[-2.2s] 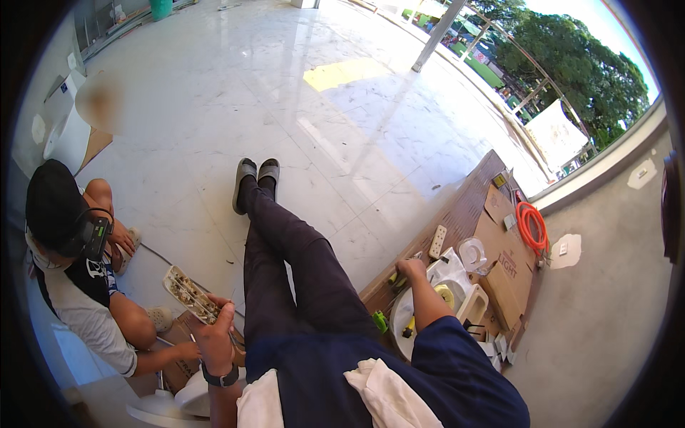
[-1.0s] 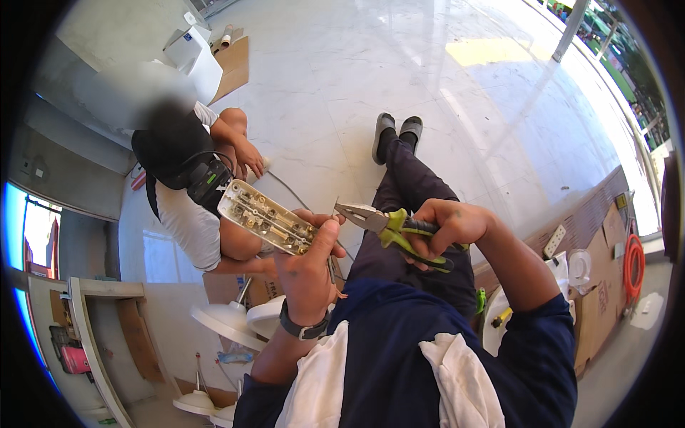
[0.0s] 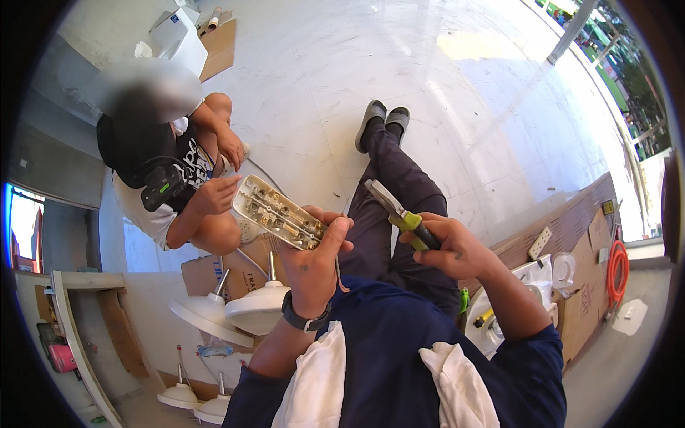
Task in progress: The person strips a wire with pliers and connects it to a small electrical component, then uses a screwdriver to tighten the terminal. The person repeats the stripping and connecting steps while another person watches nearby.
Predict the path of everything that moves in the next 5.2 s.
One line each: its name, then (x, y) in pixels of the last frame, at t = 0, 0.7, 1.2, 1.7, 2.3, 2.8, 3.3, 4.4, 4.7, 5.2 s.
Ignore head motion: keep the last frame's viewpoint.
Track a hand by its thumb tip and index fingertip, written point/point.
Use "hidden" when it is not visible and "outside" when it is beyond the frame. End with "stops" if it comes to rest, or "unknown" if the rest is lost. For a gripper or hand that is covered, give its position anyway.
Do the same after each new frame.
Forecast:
open cream power strip with gray cord: (279, 213) (291, 213) (289, 212) (291, 213) (278, 227) (302, 215) (375, 207) (303, 204) (271, 223) (287, 215)
green and black pliers: (404, 218) (372, 232) (372, 231) (371, 232) (364, 235) (376, 237) (413, 253) (364, 230) (340, 236) (389, 223)
left hand: (340, 221)/(325, 211) (342, 226)/(334, 223) (342, 226)/(332, 223) (341, 227)/(332, 223) (337, 241)/(313, 222) (349, 235)/(334, 223) (401, 237)/(392, 225) (344, 228)/(336, 214) (314, 236)/(306, 227) (327, 232)/(320, 224)
right hand: (420, 259)/(403, 243) (392, 261)/(378, 245) (393, 258)/(384, 245) (381, 260)/(382, 240) (384, 257)/(382, 229) (390, 259)/(391, 235) (408, 286)/(420, 276) (378, 253)/(388, 238) (357, 258)/(376, 259) (393, 255)/(397, 260)

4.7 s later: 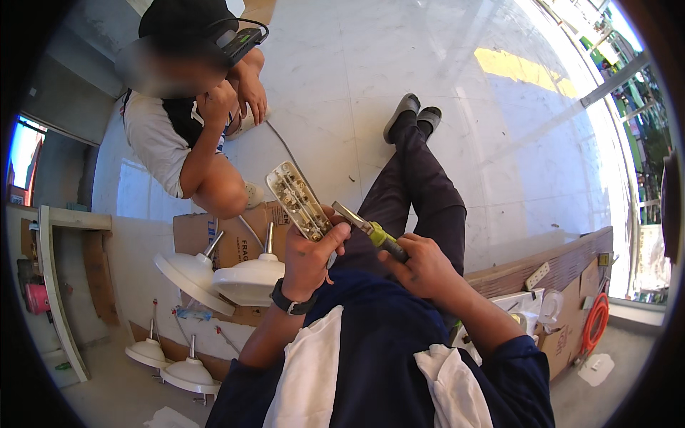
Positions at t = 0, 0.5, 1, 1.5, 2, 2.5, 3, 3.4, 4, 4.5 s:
open cream power strip with gray cord: (299, 201) (318, 197) (348, 198) (352, 203) (355, 207) (333, 206) (333, 211) (333, 211) (332, 212) (337, 215)
green and black pliers: (374, 232) (423, 226) (515, 277) (495, 281) (516, 277) stops
left hand: (344, 226)/(336, 213) (358, 225)/(352, 214) (380, 232)/(376, 221) (387, 240)/(381, 227) (385, 247)/(381, 230) (370, 241)/(364, 229) (370, 244)/(366, 236) (369, 246)/(364, 238) stops
right hand: (381, 257)/(398, 262) (414, 260)/(413, 265) (504, 271)/(495, 282) (484, 270)/(487, 279) (435, 241)/(425, 232) (388, 245)/(388, 238) (385, 240)/(384, 235) (384, 241)/(383, 238) (378, 232)/(373, 241) (381, 245)/(378, 246)

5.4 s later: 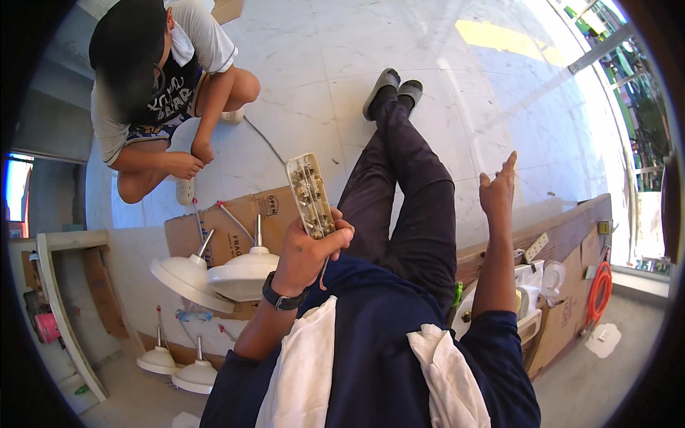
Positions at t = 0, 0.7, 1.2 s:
open cream power strip with gray cord: (310, 197) (342, 197) (339, 193)
left hand: (347, 235)/(342, 220) (370, 235)/(363, 220) (368, 226)/(363, 215)
right hand: (490, 169)/(514, 149) (379, 219)/(381, 224) (369, 234)/(373, 230)

